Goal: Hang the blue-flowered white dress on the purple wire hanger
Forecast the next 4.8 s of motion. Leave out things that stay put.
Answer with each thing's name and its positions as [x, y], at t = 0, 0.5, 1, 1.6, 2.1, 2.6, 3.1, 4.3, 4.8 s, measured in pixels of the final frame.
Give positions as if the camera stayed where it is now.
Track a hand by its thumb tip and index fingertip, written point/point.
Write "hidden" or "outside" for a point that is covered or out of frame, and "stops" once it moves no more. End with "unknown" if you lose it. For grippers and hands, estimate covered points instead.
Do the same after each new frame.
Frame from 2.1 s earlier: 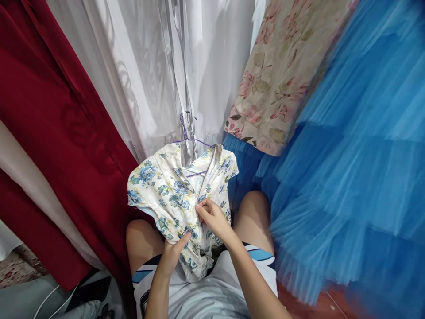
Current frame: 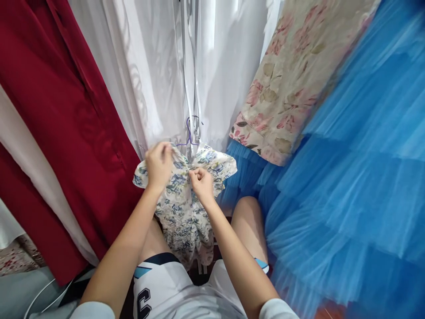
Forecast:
blue-flowered white dress: [185, 197] [196, 212] [199, 239] [226, 209] [203, 203] [193, 194] [197, 200] stops
purple wire hanger: [190, 146] [190, 146] [190, 146] [190, 146] [190, 146] [188, 150] [191, 147] [208, 148] [199, 150]
left hand: [167, 148]/[169, 150] [157, 192]/[159, 195] [200, 201]/[203, 201] [205, 218]/[197, 227] [173, 199]/[171, 208] [150, 154]/[153, 151] [162, 155]/[160, 157] [153, 170]/[177, 167] [175, 198]/[170, 190]
right hand: [191, 171]/[193, 178] [205, 194]/[204, 200] [203, 227]/[201, 226] [247, 160]/[245, 162] [211, 149]/[214, 155] [210, 151]/[210, 154] [240, 151]/[238, 156] [244, 155]/[245, 163] unknown

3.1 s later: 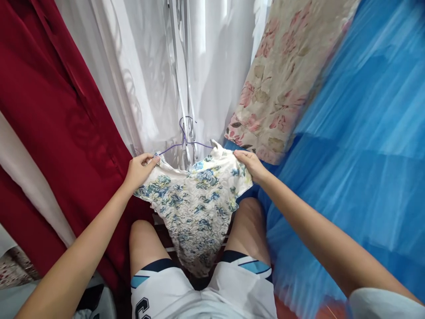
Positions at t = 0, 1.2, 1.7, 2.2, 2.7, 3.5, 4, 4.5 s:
blue-flowered white dress: [194, 204] [197, 201] [196, 205] [204, 198] [190, 200] [205, 188] [190, 197] [196, 199]
purple wire hanger: [186, 151] [202, 151] [194, 154] stops
left hand: [157, 160]/[156, 162] [149, 176]/[173, 171] [172, 203]/[167, 195] [186, 215]/[179, 201] [181, 222]/[176, 211] [206, 219]/[206, 226] [197, 221]/[200, 218] [189, 152]/[190, 155]
right hand: [235, 153]/[233, 158] [239, 157]/[240, 165] unknown

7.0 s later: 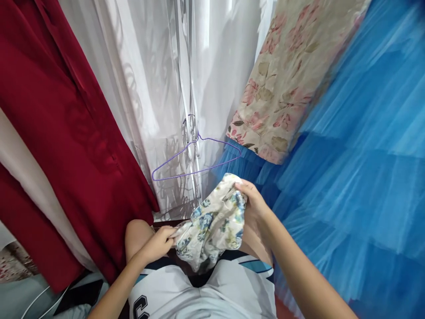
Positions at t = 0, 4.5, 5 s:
right hand: [233, 187]/[227, 187] [228, 235]/[215, 228] [222, 228]/[212, 231]

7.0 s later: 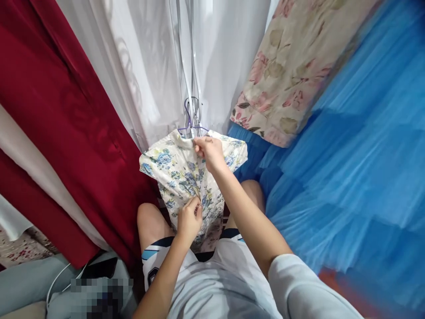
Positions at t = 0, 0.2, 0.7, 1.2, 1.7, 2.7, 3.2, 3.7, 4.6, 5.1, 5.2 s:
blue-flowered white dress: [191, 182] [196, 186] [195, 181] [211, 184] [209, 217] [230, 184] [207, 187] [198, 181] [155, 230] [209, 187] [209, 183]
purple wire hanger: [191, 132] [191, 132] [191, 132] [191, 132] [191, 132] [191, 132] [191, 132] [192, 136] [137, 182] [221, 126] [219, 118]
left hand: [200, 207]/[203, 208] [189, 182]/[188, 171] [166, 132]/[168, 134] [167, 185]/[170, 185] [209, 184]/[209, 184] [202, 190]/[203, 189] [157, 185]/[151, 182] [155, 137]/[155, 129] [167, 141]/[166, 139] unknown
right hand: [195, 138]/[197, 144] [194, 148]/[197, 154] [197, 163]/[201, 168] [226, 176]/[226, 183] [205, 199]/[205, 203] [244, 133]/[246, 142] [222, 142]/[217, 139] [224, 145]/[221, 139] [208, 171]/[199, 162] [274, 149]/[267, 153] [269, 142]/[264, 146]

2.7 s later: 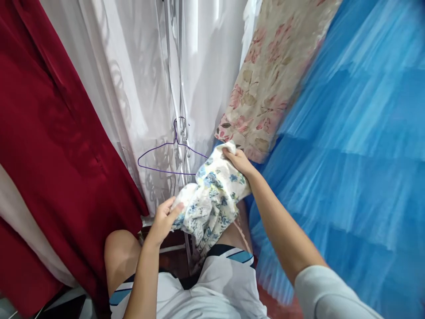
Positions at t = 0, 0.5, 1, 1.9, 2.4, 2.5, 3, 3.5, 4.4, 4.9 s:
blue-flowered white dress: [211, 199] [190, 202] [182, 196] [131, 253] [192, 203] [191, 199] [189, 201] [186, 201] [184, 207] [182, 205]
purple wire hanger: [175, 159] [175, 159] [174, 155] [113, 203] [201, 146] [196, 142] [187, 147] [184, 145] [192, 155] [192, 155]
left hand: [184, 206]/[185, 205] [139, 201]/[133, 198] [140, 151]/[141, 144] [151, 157]/[150, 155] unknown
right hand: [223, 151]/[225, 159] [204, 159]/[200, 156] [206, 161]/[203, 156] [189, 188]/[182, 178] [248, 167]/[243, 170] [244, 161]/[240, 164] [243, 151]/[243, 158] [240, 143]/[238, 150] [196, 214]/[198, 225] [190, 214]/[192, 219]

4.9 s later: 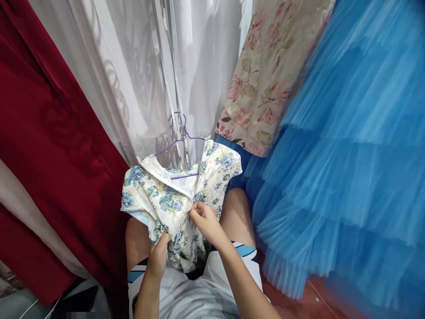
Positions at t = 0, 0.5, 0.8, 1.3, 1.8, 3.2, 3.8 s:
blue-flowered white dress: [183, 202] [199, 193] [195, 189] [192, 197] [192, 186] [197, 231] [187, 214]
left hand: [168, 229]/[163, 217] [195, 224]/[194, 220] [197, 222]/[203, 221] [187, 189]/[189, 182] [160, 144]/[164, 147] [190, 207]/[196, 207] [144, 196]/[144, 192]
right hand: [191, 211]/[193, 216] [192, 218]/[197, 225] [199, 179]/[200, 185] [194, 167]/[194, 172] [192, 174]/[195, 180] [197, 209]/[193, 211] [213, 189]/[213, 190]

